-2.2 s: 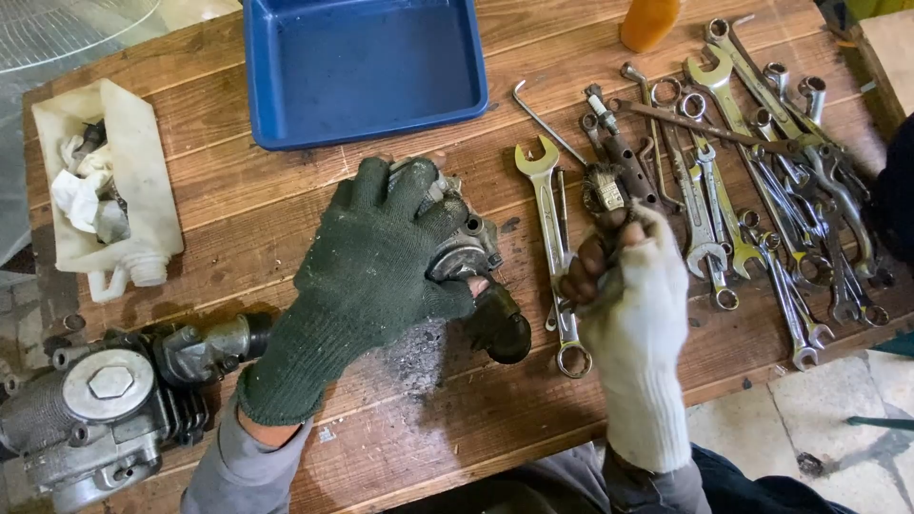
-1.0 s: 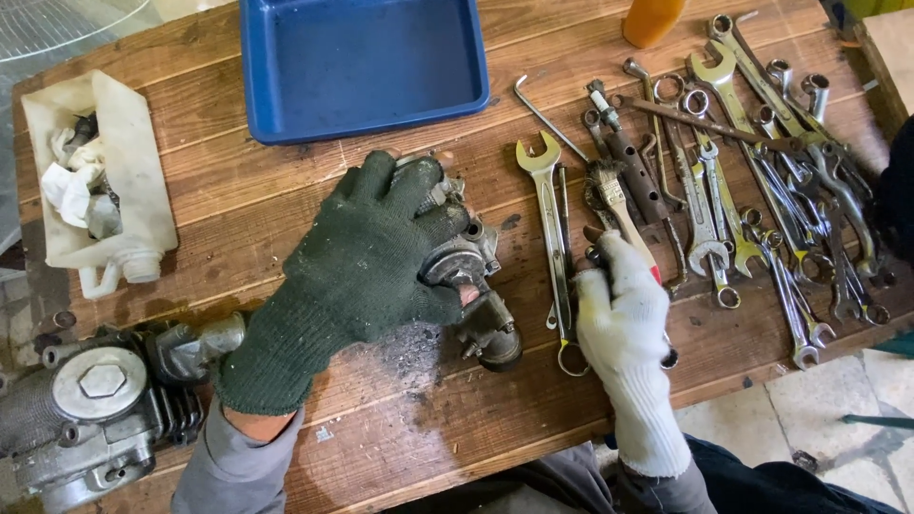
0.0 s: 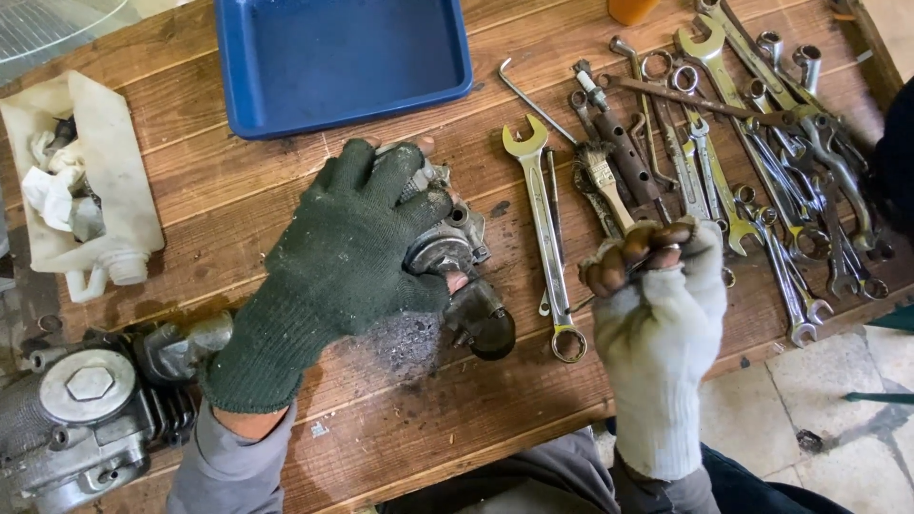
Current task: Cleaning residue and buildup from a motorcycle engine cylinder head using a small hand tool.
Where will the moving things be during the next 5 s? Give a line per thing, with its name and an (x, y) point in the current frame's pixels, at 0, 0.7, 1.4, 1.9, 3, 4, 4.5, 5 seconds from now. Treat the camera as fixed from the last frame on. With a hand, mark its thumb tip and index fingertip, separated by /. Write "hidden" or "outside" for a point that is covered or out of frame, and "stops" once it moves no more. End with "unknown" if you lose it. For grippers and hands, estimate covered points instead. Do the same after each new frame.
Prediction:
small thin steel wrench: (626, 280) (574, 294) (561, 289) (566, 294) (544, 293) hidden hidden (560, 286)
left hand: (461, 286)/(444, 194) (460, 286)/(440, 197) (463, 286)/(438, 197) (461, 284)/(437, 196) (462, 303)/(442, 199) (447, 263)/(425, 218) (438, 279)/(402, 211) (466, 296)/(441, 201)
right hand: (639, 266)/(670, 241) (646, 247)/(613, 266) (611, 240)/(603, 262) (623, 237)/(612, 270) (596, 233)/(560, 242) (538, 257)/(511, 248) (391, 403)/(409, 410) (600, 252)/(598, 250)

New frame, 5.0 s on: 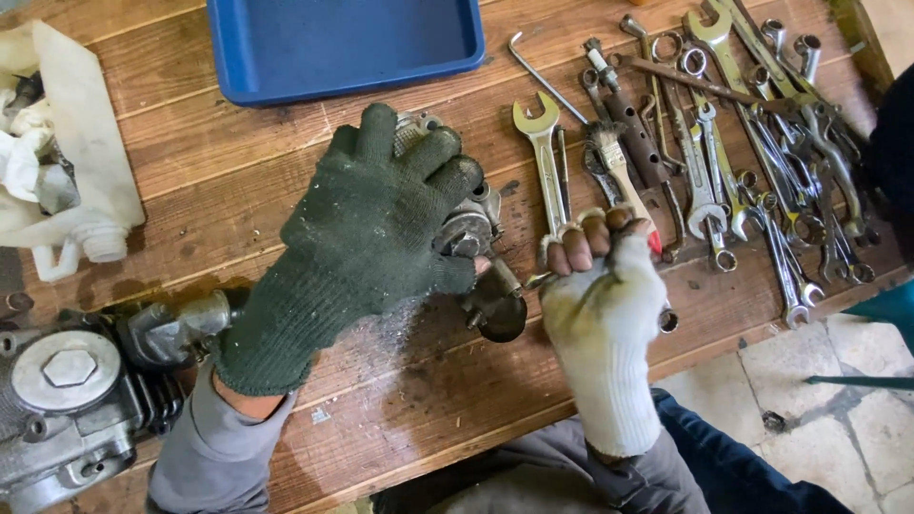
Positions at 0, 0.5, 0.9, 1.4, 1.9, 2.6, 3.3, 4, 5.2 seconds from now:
small thin steel wrench: (578, 266) (576, 271) (573, 274) hidden hidden (591, 294) (581, 275) (578, 263) hidden
left hand: (483, 276)/(459, 175) (487, 278)/(467, 166) (490, 268)/(465, 171) (464, 253)/(461, 172) (483, 270)/(453, 181) (494, 270)/(461, 173) (481, 275)/(465, 171) stops
right hand: (619, 231)/(621, 228) (612, 239)/(614, 257) (621, 215)/(607, 254) (416, 318)/(421, 310) (528, 308)/(535, 274) (556, 288)/(564, 272) (645, 212)/(632, 244) (650, 206)/(623, 233) (540, 302)/(548, 273)

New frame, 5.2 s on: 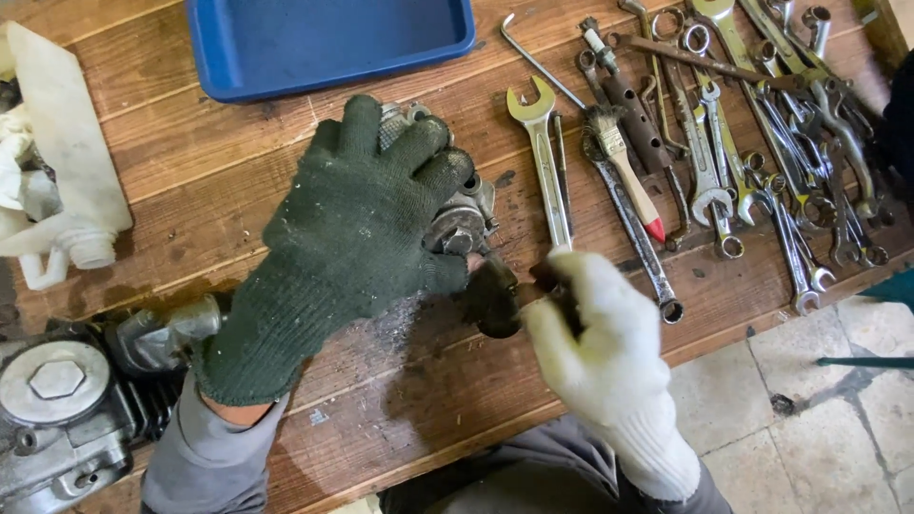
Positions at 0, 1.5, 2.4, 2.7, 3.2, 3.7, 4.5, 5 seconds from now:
small thin steel wrench: hidden (578, 265) hidden hidden (649, 297) (580, 264) (577, 259) (572, 263)
left hand: (479, 267)/(455, 166) (476, 268)/(455, 162) (490, 269)/(451, 170) (478, 272)/(452, 159) (482, 273)/(459, 155) (524, 296)/(513, 232) (528, 292)/(507, 257) (526, 295)/(511, 239)
right hand: (538, 297)/(545, 265) (627, 208)/(623, 235) (454, 276)/(468, 282) (608, 350)/(562, 344) (672, 292)/(686, 292) (602, 254)/(622, 234) (600, 259)/(604, 217) (587, 246)/(599, 232)

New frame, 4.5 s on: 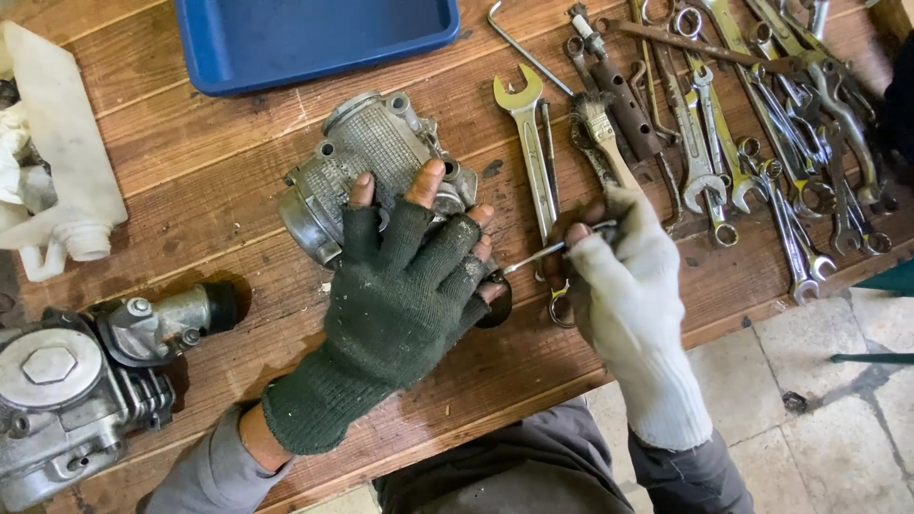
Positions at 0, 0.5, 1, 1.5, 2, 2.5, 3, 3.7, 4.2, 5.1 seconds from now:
small thin steel wrench: (560, 246) (556, 251) (551, 254) (565, 250) (580, 245) (553, 250) (557, 249) (563, 248) (556, 237) (592, 234)
left hand: (506, 278)/(486, 244) (503, 281)/(490, 225) (503, 284)/(486, 235) (501, 294)/(506, 232) (502, 283)/(492, 234) (504, 284)/(489, 237) (514, 290)/(504, 225) (505, 285)/(489, 238) (503, 281)/(487, 239) (490, 276)/(499, 229)
right hand: (583, 245)/(588, 203) (571, 233)/(583, 219) (561, 235)/(570, 226) (456, 322)/(426, 313) (606, 234)/(628, 201) (575, 233)/(593, 209) (510, 292)/(465, 312) (594, 228)/(611, 221) (577, 226)/(590, 188) (631, 215)/(647, 189)

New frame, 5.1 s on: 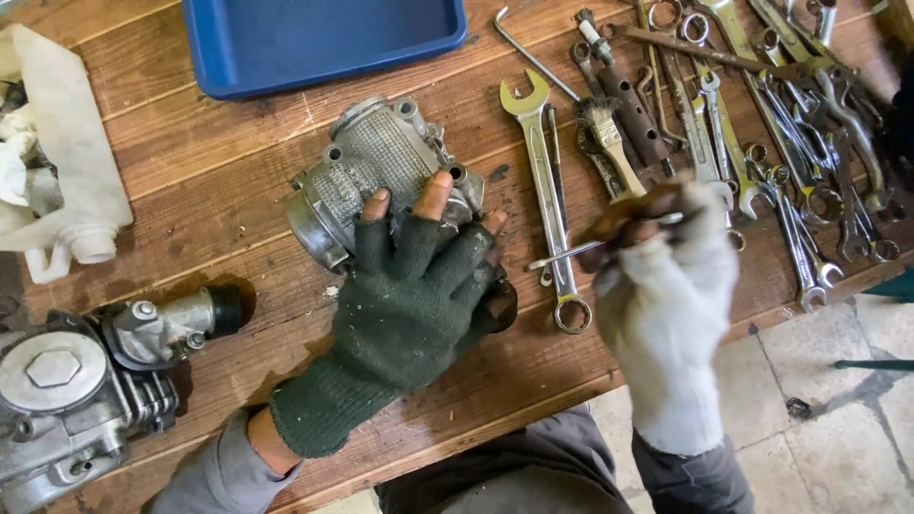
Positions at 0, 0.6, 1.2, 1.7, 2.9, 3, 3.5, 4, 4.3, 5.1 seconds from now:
small thin steel wrench: (603, 243) (575, 257) (584, 255) (592, 253) (564, 243) (553, 249) (598, 251) (579, 251) (566, 235) (558, 238)
left hand: (498, 284)/(507, 237) (518, 293)/(500, 238) (518, 287)/(507, 222) (491, 266)/(502, 223) (505, 279)/(500, 238) (494, 273)/(511, 227) (499, 270)/(503, 232) (519, 289)/(501, 239) stops
right hand: (642, 225)/(658, 198) (605, 247)/(619, 223) (493, 289)/(467, 276) (630, 235)/(661, 203) (586, 227)/(598, 195) (552, 258)/(540, 240) (646, 225)/(669, 197) (615, 242)/(631, 213) (583, 220)/(603, 182) (578, 211)/(581, 186)

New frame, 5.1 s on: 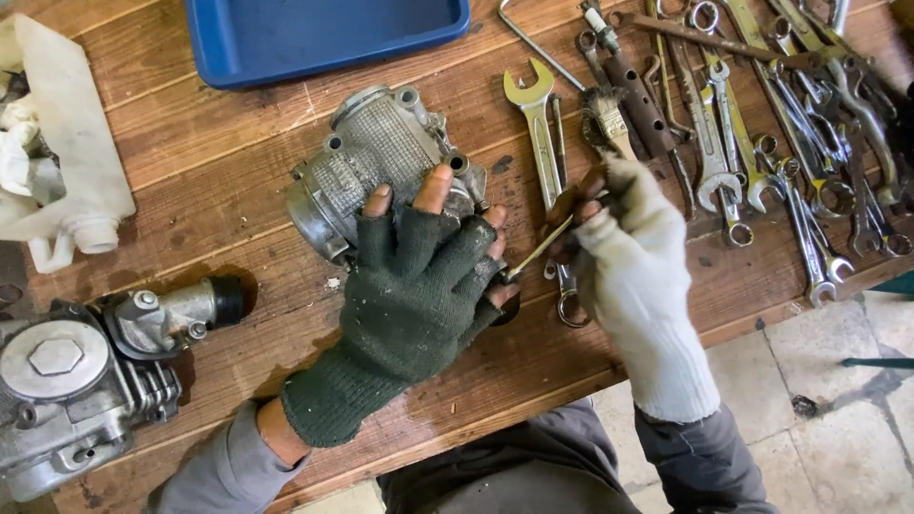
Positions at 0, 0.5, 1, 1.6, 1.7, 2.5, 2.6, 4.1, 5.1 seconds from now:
small thin steel wrench: (560, 231) (573, 235) (586, 239) (570, 243) (569, 242) hidden hidden (573, 241) hidden
left hand: (516, 287)/(499, 238) (501, 271)/(505, 222) (520, 281)/(502, 220) (524, 283)/(501, 231) (523, 277)/(499, 233) (527, 275)/(506, 232) (524, 268)/(506, 231) (518, 277)/(496, 247) (510, 298)/(508, 208)
right hand: (580, 204)/(584, 178) (457, 357)/(452, 363) (614, 222)/(642, 197) (609, 217)/(621, 206) (604, 216)/(618, 206) (548, 276)/(533, 242) (506, 300)/(479, 281) (600, 223)/(624, 192) (550, 288)/(554, 241)

